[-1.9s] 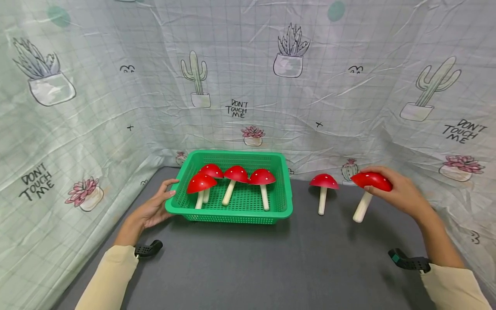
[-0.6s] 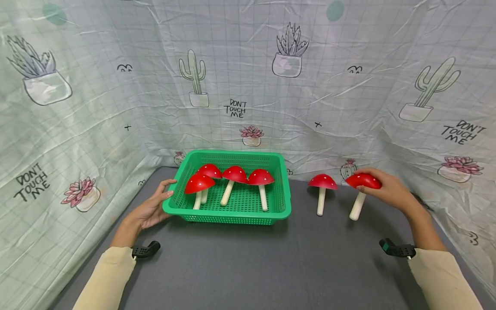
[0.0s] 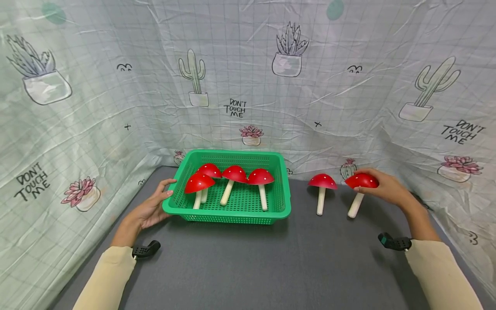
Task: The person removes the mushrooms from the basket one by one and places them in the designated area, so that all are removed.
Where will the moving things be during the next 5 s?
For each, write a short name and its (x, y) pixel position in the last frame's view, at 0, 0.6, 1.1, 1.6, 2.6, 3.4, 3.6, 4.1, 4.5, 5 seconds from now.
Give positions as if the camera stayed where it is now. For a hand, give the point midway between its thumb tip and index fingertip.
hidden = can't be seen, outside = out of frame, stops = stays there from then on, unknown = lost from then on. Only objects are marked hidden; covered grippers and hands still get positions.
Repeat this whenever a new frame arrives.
red-capped toy mushroom: (360, 189) (356, 190) (354, 190) (354, 192) (352, 194) (354, 194) (355, 194) (357, 194) (353, 195) (351, 196)

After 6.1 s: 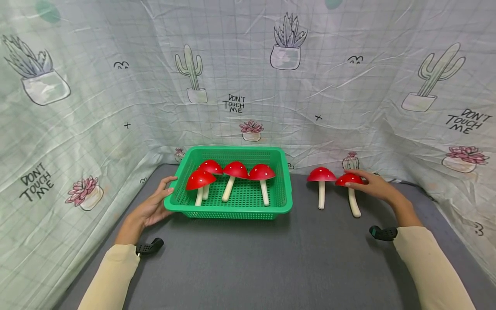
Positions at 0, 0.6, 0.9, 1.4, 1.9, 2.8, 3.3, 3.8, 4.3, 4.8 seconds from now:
right hand: (345, 178) (346, 175) (340, 169) (317, 163) (285, 161) (247, 161) (234, 163) (222, 167) (216, 170) (206, 172)

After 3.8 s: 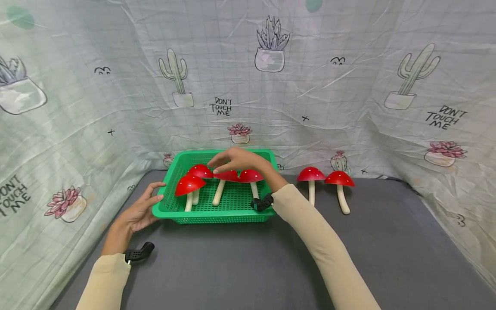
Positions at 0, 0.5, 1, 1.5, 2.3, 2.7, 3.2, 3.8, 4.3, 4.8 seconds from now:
red-capped toy mushroom: (190, 189) (190, 189) (190, 189) (190, 189) (189, 190) (201, 182) (225, 169) (247, 169) (270, 168) (287, 172)
right hand: (210, 171) (205, 173) (195, 177) (184, 181) (183, 183) (193, 175) (212, 160) (234, 163) (259, 161) (278, 164)

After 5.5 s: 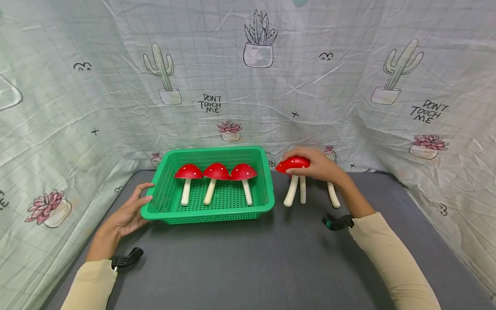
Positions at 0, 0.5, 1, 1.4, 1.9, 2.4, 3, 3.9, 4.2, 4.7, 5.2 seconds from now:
red-capped toy mushroom: (295, 175) (302, 178) (313, 182) (318, 184) (325, 185) (331, 184) (339, 185) (344, 179) (352, 179) (362, 181) (363, 179)
right hand: (284, 167) (292, 170) (301, 172) (307, 174) (314, 176) (320, 175) (327, 174) (335, 168) (344, 167) (354, 169) (363, 167)

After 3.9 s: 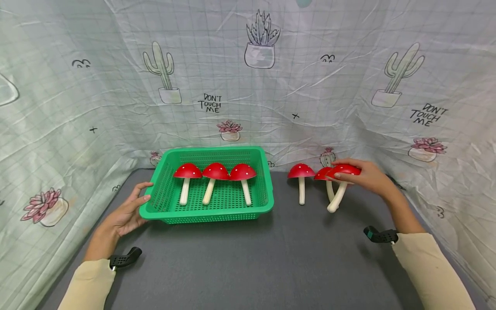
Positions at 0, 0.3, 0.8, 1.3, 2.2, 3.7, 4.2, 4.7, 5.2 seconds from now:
red-capped toy mushroom: (343, 181) (352, 181) (361, 183) (362, 180) (365, 183) (362, 185) (363, 184) (365, 185) (361, 183)
right hand: (335, 170) (343, 169) (354, 171) (362, 169) (364, 171) (359, 174) stops

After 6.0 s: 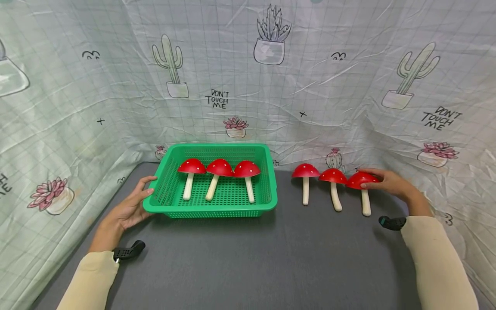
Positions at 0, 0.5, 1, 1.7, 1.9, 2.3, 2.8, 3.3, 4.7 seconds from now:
right hand: (360, 179) (358, 176) (361, 175) (360, 178) (359, 179) (359, 178) (360, 178) (347, 166) (264, 159)

